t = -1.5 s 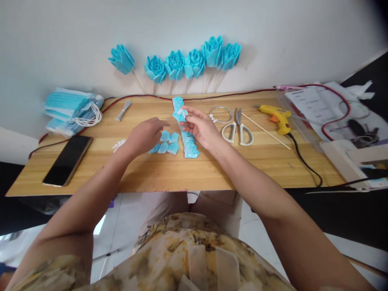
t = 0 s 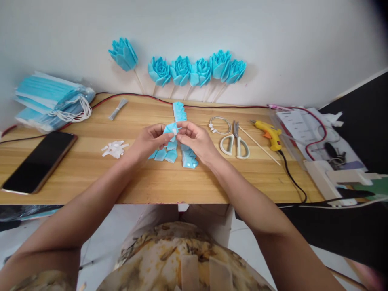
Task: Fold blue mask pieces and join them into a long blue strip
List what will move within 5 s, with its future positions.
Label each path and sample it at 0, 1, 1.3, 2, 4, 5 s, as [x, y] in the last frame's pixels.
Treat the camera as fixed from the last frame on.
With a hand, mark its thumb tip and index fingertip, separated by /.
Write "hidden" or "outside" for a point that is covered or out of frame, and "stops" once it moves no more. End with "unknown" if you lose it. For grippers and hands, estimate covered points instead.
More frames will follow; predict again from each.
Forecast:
left hand: [176, 135]/[168, 139] [166, 125]/[163, 133] [173, 134]/[174, 138] [171, 134]/[173, 135] unknown
right hand: [176, 136]/[173, 128] [179, 130]/[181, 135] [177, 131]/[179, 135] [176, 136]/[175, 138] [177, 132]/[179, 136] [181, 127]/[178, 133]

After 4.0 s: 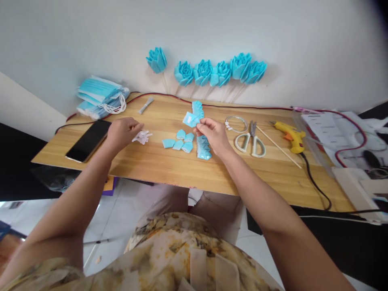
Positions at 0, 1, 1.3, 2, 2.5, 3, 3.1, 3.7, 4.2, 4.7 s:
folded blue mask petal: [191, 120] [194, 125] [190, 128] [194, 123] stops

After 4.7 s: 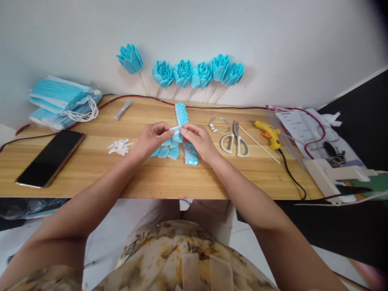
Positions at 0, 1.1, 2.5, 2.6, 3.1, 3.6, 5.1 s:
folded blue mask petal: [176, 131] [176, 131] [176, 130] [176, 130] [176, 130] [176, 130] [89, 113]
left hand: [177, 133]/[170, 137] [176, 133]/[172, 137] [176, 133]/[174, 138] [175, 133]/[174, 137] [176, 134]/[174, 137] [176, 134]/[174, 137] [84, 115]/[80, 121]
right hand: [179, 131]/[180, 135] [182, 130]/[178, 134] [179, 134]/[177, 137] [179, 134]/[177, 137] [179, 134]/[178, 137] [180, 134]/[178, 138] [143, 135]/[140, 139]

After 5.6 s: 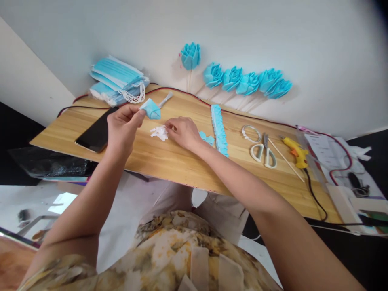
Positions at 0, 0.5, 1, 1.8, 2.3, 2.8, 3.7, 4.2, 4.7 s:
folded blue mask petal: [151, 109] [153, 112] [171, 117] [208, 133] [224, 168] stops
left hand: [146, 111]/[144, 117] [150, 113]/[146, 120] [165, 120]/[162, 125] [203, 133]/[199, 135] [218, 166]/[213, 171] [216, 164]/[212, 168] [216, 164]/[211, 169] [218, 162]/[214, 163] [215, 162]/[216, 163]
right hand: [168, 128]/[165, 129] [167, 128]/[161, 127] [180, 121]/[179, 130] [217, 135]/[215, 141] [232, 169]/[232, 174] [231, 167]/[232, 172] [231, 166]/[233, 172] [232, 166]/[234, 173] [241, 164]/[235, 166]

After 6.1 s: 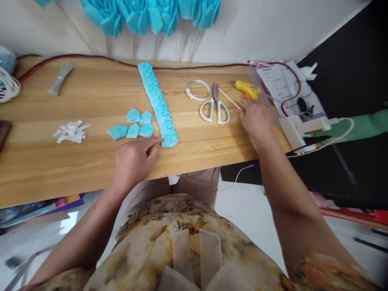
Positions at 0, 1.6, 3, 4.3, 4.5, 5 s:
wooden skewer: [239, 107] [175, 98] [175, 100] [199, 98] [190, 104] [195, 97]
right hand: [237, 109]/[237, 106] [188, 60]/[169, 113] [192, 73]/[174, 120] [227, 70]/[193, 120] [210, 81]/[187, 125] [216, 62]/[189, 120]

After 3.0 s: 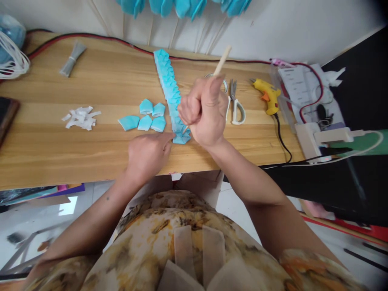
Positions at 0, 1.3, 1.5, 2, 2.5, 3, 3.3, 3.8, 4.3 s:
wooden skewer: [206, 91] [236, 92] [222, 98] [233, 89] [228, 80] [208, 95] [237, 81] [234, 91] [227, 83]
right hand: [237, 60]/[196, 115] [289, 58]/[218, 117] [256, 72]/[211, 122] [277, 46]/[215, 117] [222, 52]/[210, 116] [193, 37]/[195, 106] [272, 20]/[218, 104] [274, 51]/[216, 117] [234, 47]/[206, 119]

